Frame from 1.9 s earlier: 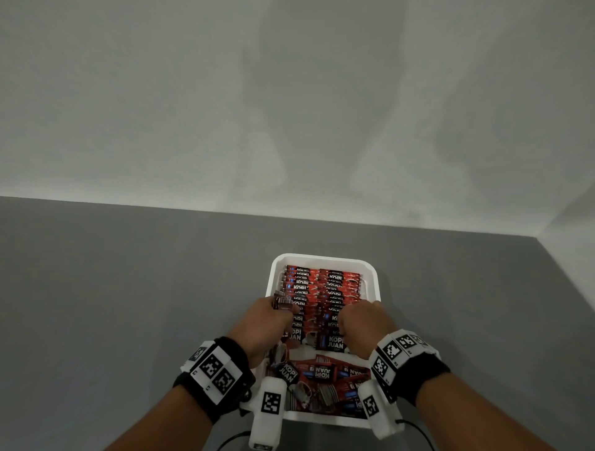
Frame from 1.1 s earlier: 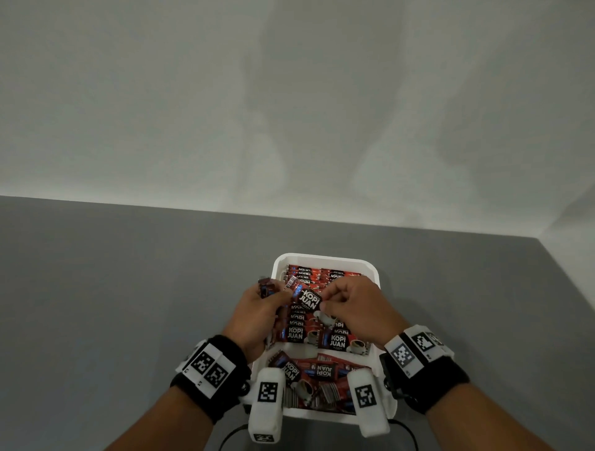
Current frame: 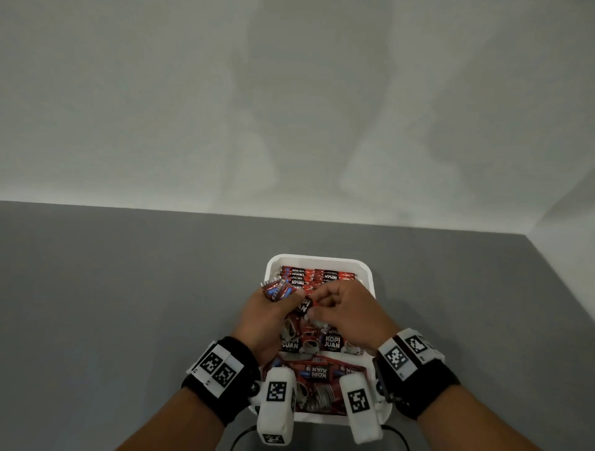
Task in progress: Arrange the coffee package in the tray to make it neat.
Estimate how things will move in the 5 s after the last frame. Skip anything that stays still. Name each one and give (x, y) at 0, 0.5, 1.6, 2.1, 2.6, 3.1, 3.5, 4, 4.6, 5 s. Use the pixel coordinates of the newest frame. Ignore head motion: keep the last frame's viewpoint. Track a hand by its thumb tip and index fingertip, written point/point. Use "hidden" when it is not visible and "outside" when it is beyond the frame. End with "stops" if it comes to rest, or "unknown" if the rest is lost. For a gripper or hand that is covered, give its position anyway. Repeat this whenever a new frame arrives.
small bunch of red coffee sachets: (281, 296) (270, 307) hidden hidden hidden hidden hidden hidden hidden hidden
large bunch of red coffee sachets: (318, 383) (318, 383) (318, 383) (318, 383) (328, 393) (325, 396) (327, 397) (328, 399) (333, 398) (335, 385)
red Kopi Juan sachet: (303, 303) (330, 335) hidden hidden hidden hidden hidden hidden hidden hidden
red Kopi Juan sachet: hidden hidden (307, 334) (290, 346) hidden hidden hidden hidden hidden hidden
left hand: (301, 296)/(306, 291) (278, 312)/(287, 306) (267, 310)/(267, 314) (273, 333)/(281, 331) (313, 433)/(315, 360) (314, 429)/(314, 365) (313, 427)/(318, 361) (314, 430)/(318, 368) (318, 430)/(316, 371) (321, 430)/(317, 363)
right hand: (309, 314)/(311, 302) (342, 329)/(337, 332) (323, 332)/(318, 332) (307, 339)/(302, 339) (330, 427)/(330, 385) (321, 421)/(324, 379) (335, 423)/(327, 384) (328, 403)/(323, 391) (328, 406)/(324, 398) (332, 391)/(331, 390)

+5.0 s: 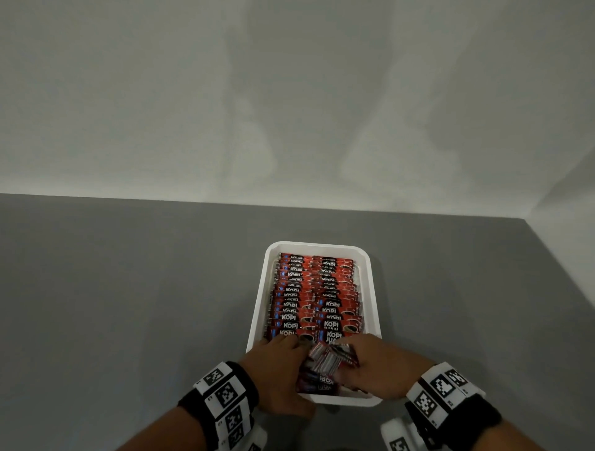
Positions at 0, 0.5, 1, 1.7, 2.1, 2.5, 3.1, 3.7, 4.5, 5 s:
large bunch of red coffee sachets: (327, 361) (334, 333) (317, 313) (312, 306) (314, 301) (312, 287) (282, 277) (297, 286) (284, 274) (300, 281)
left hand: (319, 410)/(315, 346) (334, 352)/(331, 336) (309, 286)/(321, 287) (317, 282)/(328, 284) (331, 292)/(341, 288) (340, 284)/(337, 275) (312, 285)/(302, 269) (310, 282)/(321, 278) (314, 279)/(312, 271) (318, 274)/(327, 273)
right hand: (329, 372)/(329, 371) (329, 339)/(321, 324) (325, 304)/(313, 295) (309, 320)/(314, 260) (309, 344)/(297, 253) (330, 271)/(326, 264) (335, 288)/(344, 269) (329, 271)/(325, 276) (331, 307)/(336, 299) (324, 296)/(313, 285)

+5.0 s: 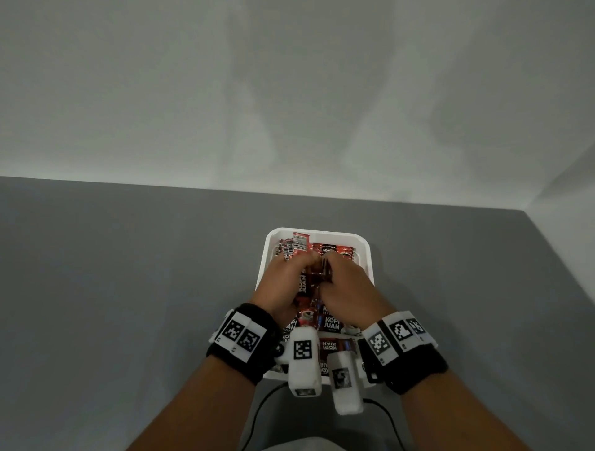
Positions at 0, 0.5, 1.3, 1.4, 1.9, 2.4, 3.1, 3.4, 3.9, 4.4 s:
large bunch of red coffee sachets: (299, 265) (307, 264) (303, 260) (305, 259) (293, 267) (273, 254) (292, 264) (288, 255) (301, 260) (348, 258)
left hand: (318, 259)/(327, 258) (334, 274)/(328, 274) (305, 279)/(301, 273) (304, 281)/(302, 275) (306, 262)/(320, 260) (303, 264)/(303, 253) (305, 253)/(317, 253) (316, 261)/(317, 253) (307, 255)/(305, 244) (336, 261)/(343, 268)
right hand: (324, 280)/(313, 269) (330, 258)/(336, 261) (311, 296)/(312, 249) (317, 295)/(317, 240) (326, 251)/(324, 263) (335, 256)/(348, 247) (329, 242)/(330, 258) (335, 255)/(339, 242) (303, 289)/(304, 268) (325, 242)/(324, 248)

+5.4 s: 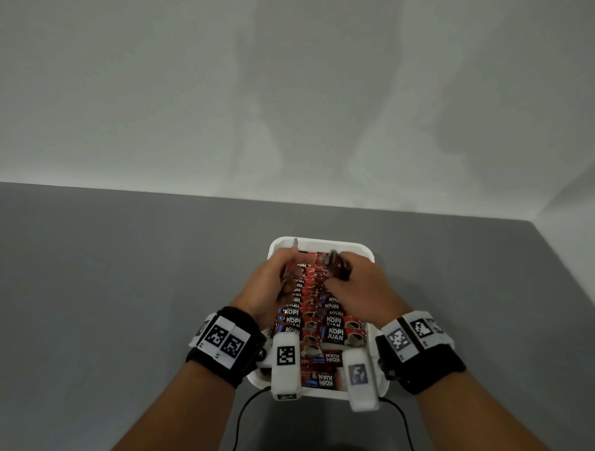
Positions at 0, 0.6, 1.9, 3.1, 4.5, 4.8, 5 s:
large bunch of red coffee sachets: (337, 268) (360, 261) (319, 300) (277, 273) (297, 330) (300, 334) (302, 336)
red Kopi Juan sachet: hidden hidden hidden (316, 279) (329, 333) stops
left hand: (299, 253)/(314, 263) (302, 275)/(295, 259) (326, 265)/(340, 267) (301, 279)/(301, 273) (297, 373)/(305, 333) stops
right hand: (330, 280)/(330, 282) (332, 273)/(338, 261) (315, 342)/(300, 249) (326, 291)/(324, 280) (350, 325)/(340, 324) (332, 357)/(330, 351) (325, 372)/(324, 343)

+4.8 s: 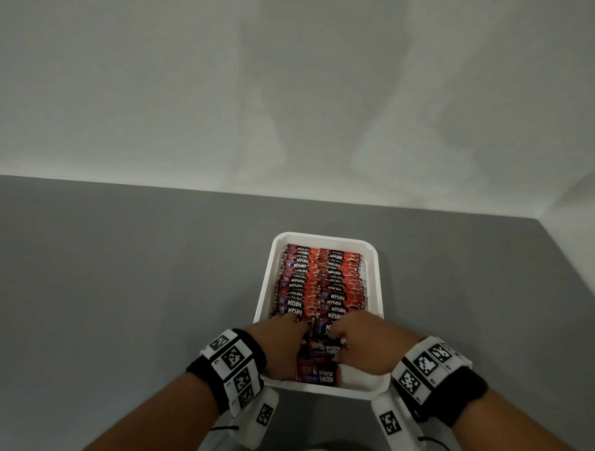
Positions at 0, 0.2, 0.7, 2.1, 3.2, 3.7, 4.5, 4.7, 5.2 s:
large bunch of red coffee sachets: (302, 330) (304, 332) (305, 332) (279, 277) (307, 336) (308, 338) (302, 300) (299, 286) (278, 292)
red Kopi Juan sachet: hidden hidden hidden (315, 285) (334, 332) (337, 329) (337, 329) (337, 329) hidden
red Kopi Juan sachet: hidden hidden hidden hidden hidden hidden hidden (318, 286) (333, 329)
left hand: (299, 367)/(307, 331) (302, 370)/(310, 331) (297, 367)/(307, 340) (306, 285)/(306, 275) (298, 365)/(306, 345) (297, 367)/(305, 331) (315, 292)/(322, 283) (317, 279)/(319, 272) (295, 299)/(297, 296)
right hand: (334, 354)/(332, 348) (327, 369)/(327, 340) (322, 372)/(329, 338) (327, 290)/(326, 285) (352, 347)/(344, 353) (326, 360)/(331, 340) (318, 308)/(318, 298) (322, 302)/(323, 287) (344, 321)/(338, 327)

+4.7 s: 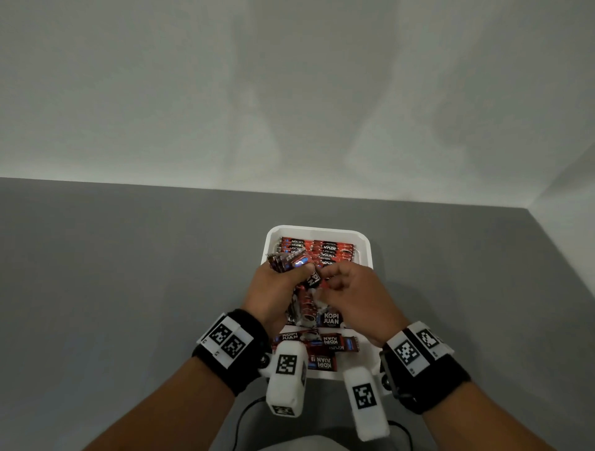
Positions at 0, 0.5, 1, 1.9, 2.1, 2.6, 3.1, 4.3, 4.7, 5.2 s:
large bunch of red coffee sachets: (293, 277) (272, 284) (300, 326) (301, 334) (291, 306) (282, 272) (251, 268) (271, 274) (294, 313) (300, 328)
red Kopi Juan sachet: (311, 275) (327, 318) (322, 321) (331, 322) (331, 322) (331, 322) (331, 322) (331, 322) hidden hidden
red Kopi Juan sachet: hidden hidden hidden hidden hidden (297, 272) (310, 280) hidden hidden hidden
red Kopi Juan sachet: hidden hidden hidden hidden hidden hidden hidden (309, 281) (329, 323) (332, 328)
left hand: (310, 269)/(312, 263) (289, 291)/(291, 287) (293, 344)/(300, 337) (301, 350)/(305, 339) (298, 320)/(307, 315) (298, 266)/(302, 263) (276, 266)/(274, 262) (298, 278)/(300, 271) (289, 322)/(296, 324) (291, 345)/(296, 338)
right hand: (315, 291)/(316, 277) (338, 311)/(332, 317) (334, 327)/(334, 332) (312, 368)/(318, 336) (310, 347)/(310, 327) (316, 290)/(317, 281) (319, 291)/(319, 281) (316, 287)/(315, 279) (338, 315)/(333, 321) (354, 312)/(345, 317)

